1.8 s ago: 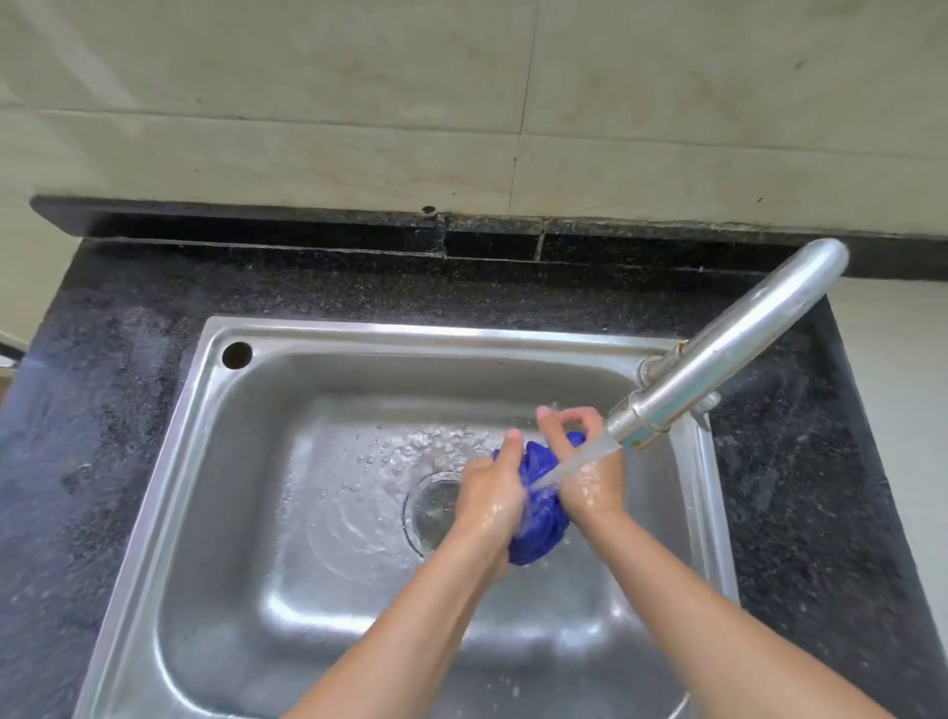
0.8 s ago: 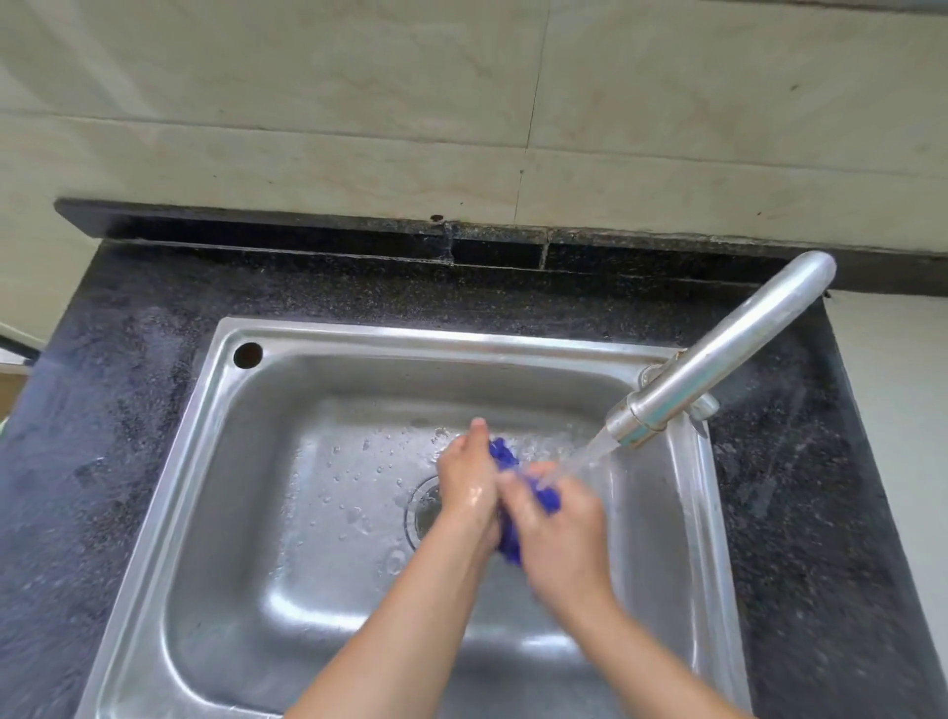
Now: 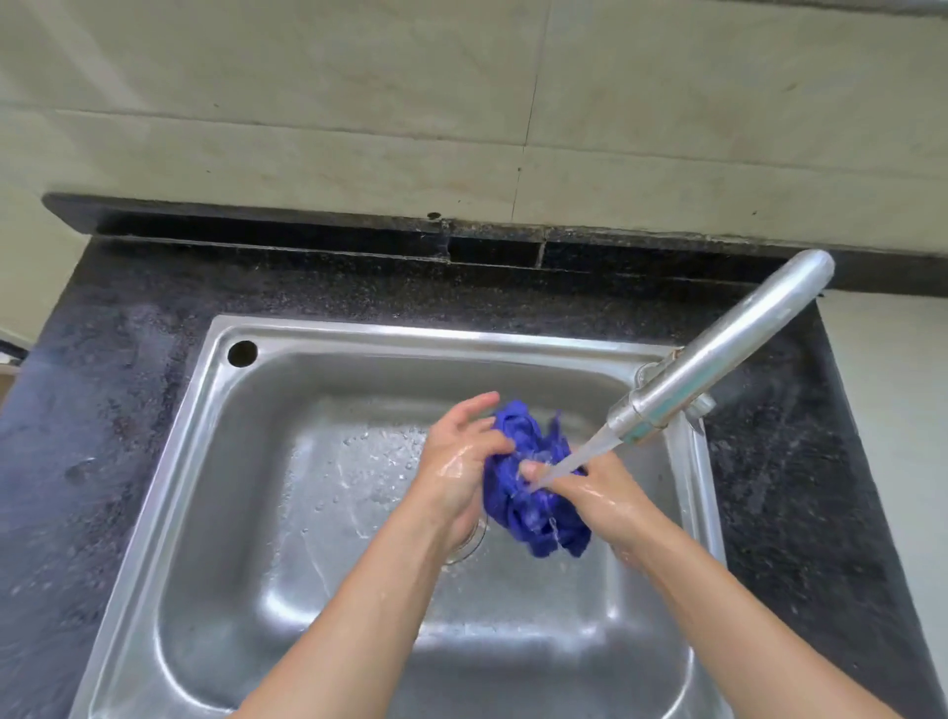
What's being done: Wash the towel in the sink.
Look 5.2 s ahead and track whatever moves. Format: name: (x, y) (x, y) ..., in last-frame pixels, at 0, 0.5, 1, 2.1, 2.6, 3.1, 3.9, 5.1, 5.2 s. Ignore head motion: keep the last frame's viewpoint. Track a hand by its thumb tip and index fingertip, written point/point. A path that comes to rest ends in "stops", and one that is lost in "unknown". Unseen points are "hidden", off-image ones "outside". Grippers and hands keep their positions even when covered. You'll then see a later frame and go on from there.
blue towel: (533, 483) (532, 478) (523, 483) (558, 495) (580, 485) (559, 520) (491, 503) (524, 520) (524, 501)
left hand: (516, 445)/(508, 407) (507, 464)/(520, 454) (497, 433)/(534, 450) (482, 405)/(474, 428) (451, 491)/(441, 492) (465, 453)/(464, 468) (462, 439)/(458, 463) (536, 430)/(560, 471) (560, 431)/(573, 469)
right hand: (520, 467)/(525, 476) (547, 477)/(555, 487) (523, 426)/(534, 451) (606, 480)/(614, 467) (612, 430)/(607, 445) (595, 469)/(588, 464) (566, 504)/(574, 502) (533, 395)/(547, 437) (540, 369)/(542, 413)

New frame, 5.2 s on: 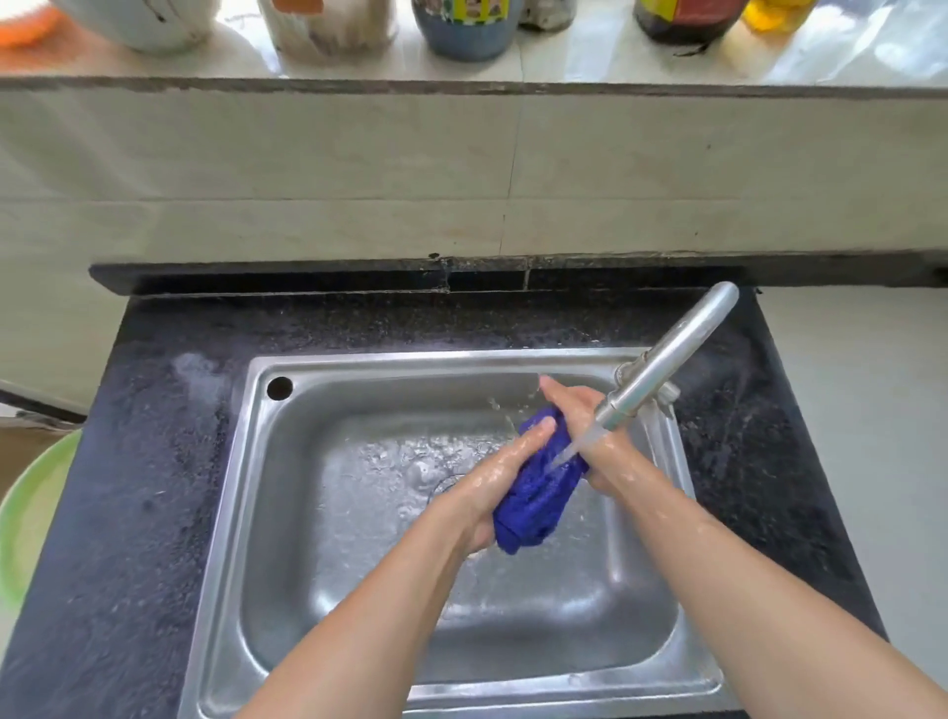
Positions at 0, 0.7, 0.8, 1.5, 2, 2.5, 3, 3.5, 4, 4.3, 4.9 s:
blue towel: (536, 486) (504, 484) (516, 498) (549, 495) (544, 451) (532, 431) (520, 473) (542, 481) (531, 495) (522, 462) (523, 469)
left hand: (560, 427)/(572, 456) (473, 470)/(491, 464) (479, 462)/(503, 472) (535, 453)/(547, 475) (517, 439)/(494, 449) (515, 379)/(529, 384) (513, 430)/(531, 456) (541, 450)/(538, 462) (529, 488)/(532, 484) (492, 438)/(510, 440) (527, 436)/(525, 439)
right hand: (538, 379)/(542, 414) (546, 466)/(540, 473) (549, 456)/(541, 465) (565, 398)/(559, 436) (556, 393)/(535, 418) (550, 422)/(512, 457) (495, 493)/(536, 513) (556, 413)/(555, 445) (540, 457)/(557, 474) (583, 441)/(570, 449) (527, 434)/(530, 473)

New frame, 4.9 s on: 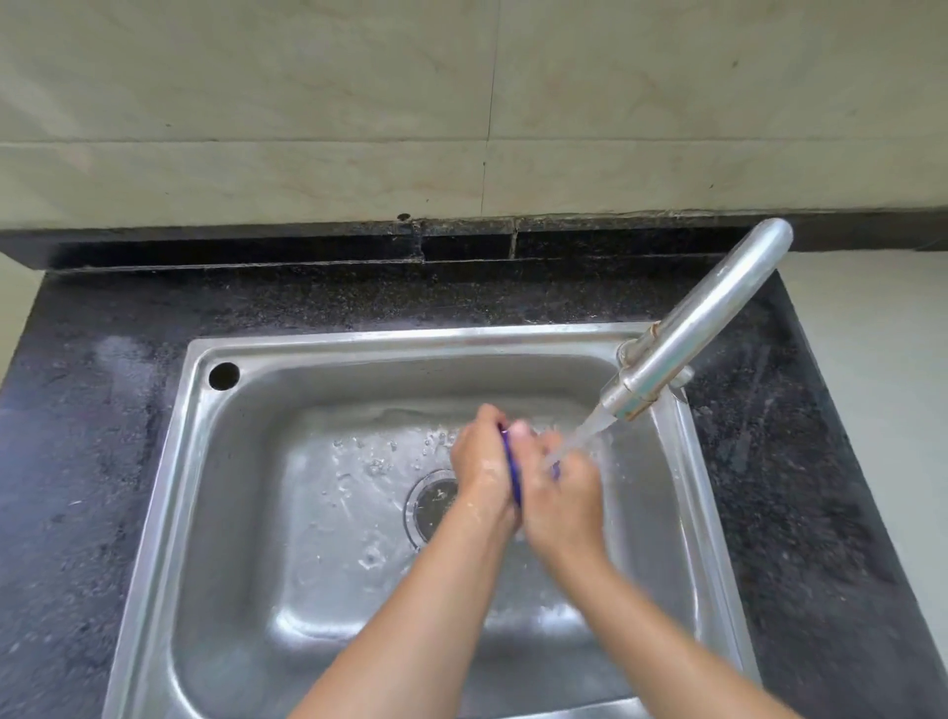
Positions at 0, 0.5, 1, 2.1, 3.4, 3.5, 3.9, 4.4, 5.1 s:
blue towel: (511, 465) (539, 477) (527, 441) (545, 478) (529, 432) (511, 430) (522, 466) (509, 462) (541, 484)
left hand: (516, 427)/(513, 430) (542, 436)/(538, 452) (516, 460)/(504, 459) (550, 422)/(549, 465) (503, 411)/(510, 426) (491, 408)/(506, 429) (506, 431)/(528, 446) (511, 447)/(527, 459) (532, 437)/(553, 446)
right hand: (515, 424)/(519, 471) (535, 378)/(551, 420) (589, 394)/(587, 403) (578, 409)/(572, 435) (569, 405)/(566, 418) (551, 421)/(541, 419) (528, 426)/(519, 429) (520, 433)/(511, 429) (548, 403)/(563, 384)

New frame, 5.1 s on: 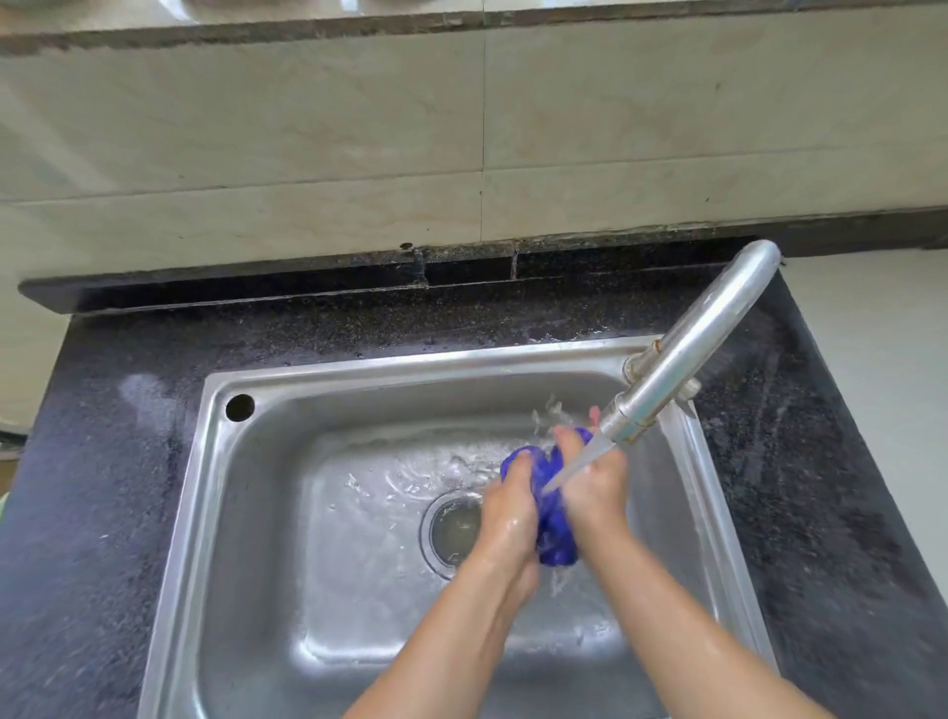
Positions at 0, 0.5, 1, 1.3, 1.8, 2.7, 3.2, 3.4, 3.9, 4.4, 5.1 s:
blue towel: (551, 504) (564, 508) (570, 503) (561, 522) (506, 482) (477, 520) (465, 525) (456, 513) (476, 553) (461, 541) (463, 554)
left hand: (540, 456)/(561, 465) (562, 433)/(551, 487) (569, 439)/(555, 470) (568, 426)/(567, 460) (514, 363)/(518, 401) (446, 468)/(464, 471) (503, 622)/(447, 526) (474, 581)/(440, 584) (406, 469)/(474, 548) (527, 640)/(490, 587) (479, 532)/(491, 549)
right hand: (554, 423)/(569, 402) (594, 478)/(601, 494) (673, 396)/(680, 382) (708, 365)/(694, 370) (497, 585)/(495, 519) (546, 528)/(524, 523) (446, 483)/(466, 506) (436, 461)/(459, 481) (456, 385)/(439, 382) (413, 375)/(393, 383) (416, 421)/(397, 399)

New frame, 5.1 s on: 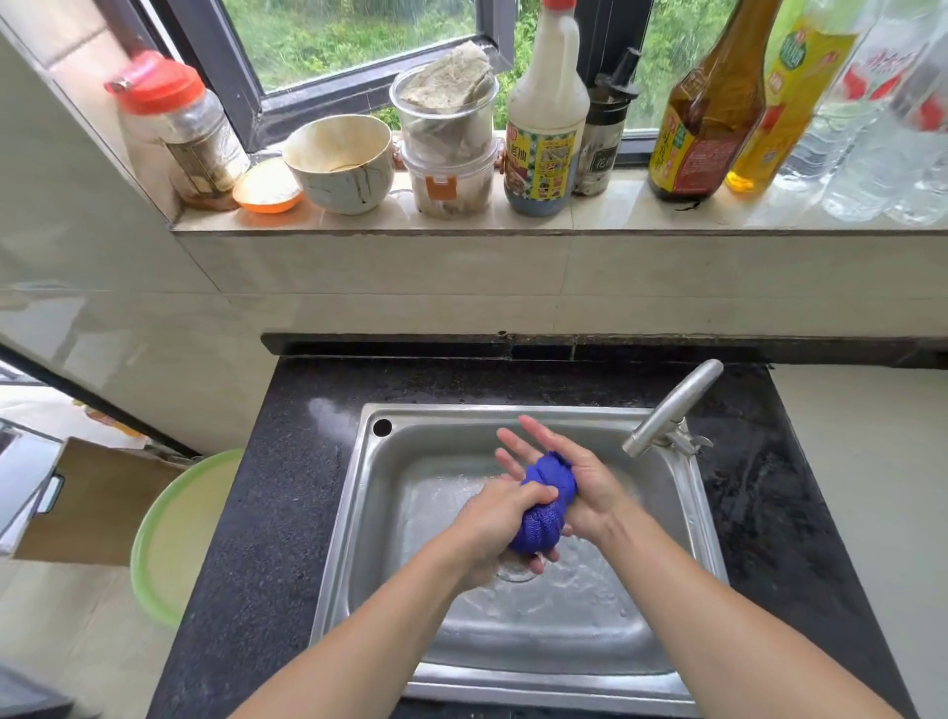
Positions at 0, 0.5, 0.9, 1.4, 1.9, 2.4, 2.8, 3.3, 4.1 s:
blue towel: (545, 504) (538, 512) (537, 494) (542, 492) (539, 512) (522, 496) (539, 515) (521, 534) (469, 503)
left hand: (555, 492)/(559, 506) (537, 537)/(520, 526) (533, 518)/(512, 517) (567, 514)/(547, 531) (526, 529)/(518, 525) (523, 502)/(523, 517) (564, 550)/(555, 568) (508, 548)/(502, 552) (460, 534)/(451, 515)
right hand: (528, 432)/(512, 423) (547, 435)/(535, 456) (545, 461)/(537, 453) (519, 417)/(509, 414) (555, 452)/(541, 466) (536, 458)/(524, 455) (501, 434)/(495, 430) (533, 465)/(526, 481) (466, 464)/(470, 465)

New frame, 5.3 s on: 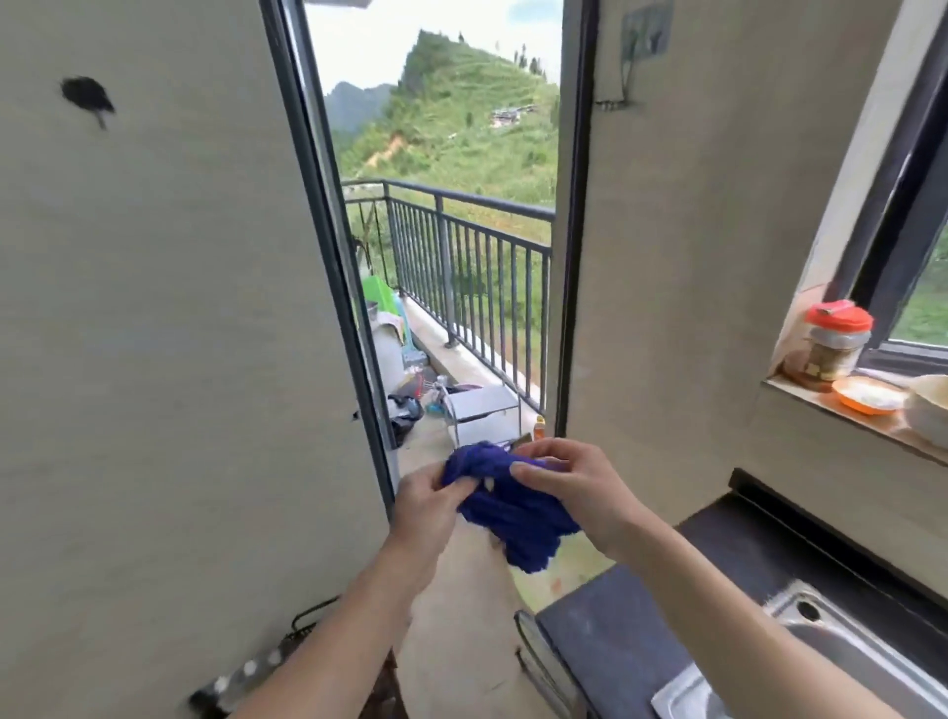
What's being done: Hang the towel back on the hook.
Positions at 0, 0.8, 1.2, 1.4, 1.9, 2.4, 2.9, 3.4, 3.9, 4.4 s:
blue towel: (512, 501) (342, 422) (314, 374) (286, 377) (143, 350) (86, 289) (107, 196) (124, 206) (114, 193) (108, 199)
left hand: (474, 481)/(487, 472) (343, 404)/(331, 414) (291, 365)/(281, 356) (265, 324)/(283, 346) (137, 321)/(124, 310) (69, 237)/(65, 216) (44, 138)/(32, 133) (91, 173)/(80, 196) (78, 218)/(106, 220) (33, 202)/(17, 206)
right hand: (512, 465)/(510, 462) (379, 380)/(381, 366) (334, 353)/(337, 345) (313, 320)/(299, 304) (151, 339)/(155, 338) (123, 246)/(133, 243) (95, 120)/(112, 141) (142, 158)/(133, 152) (150, 200)/(146, 167) (158, 230)/(152, 219)

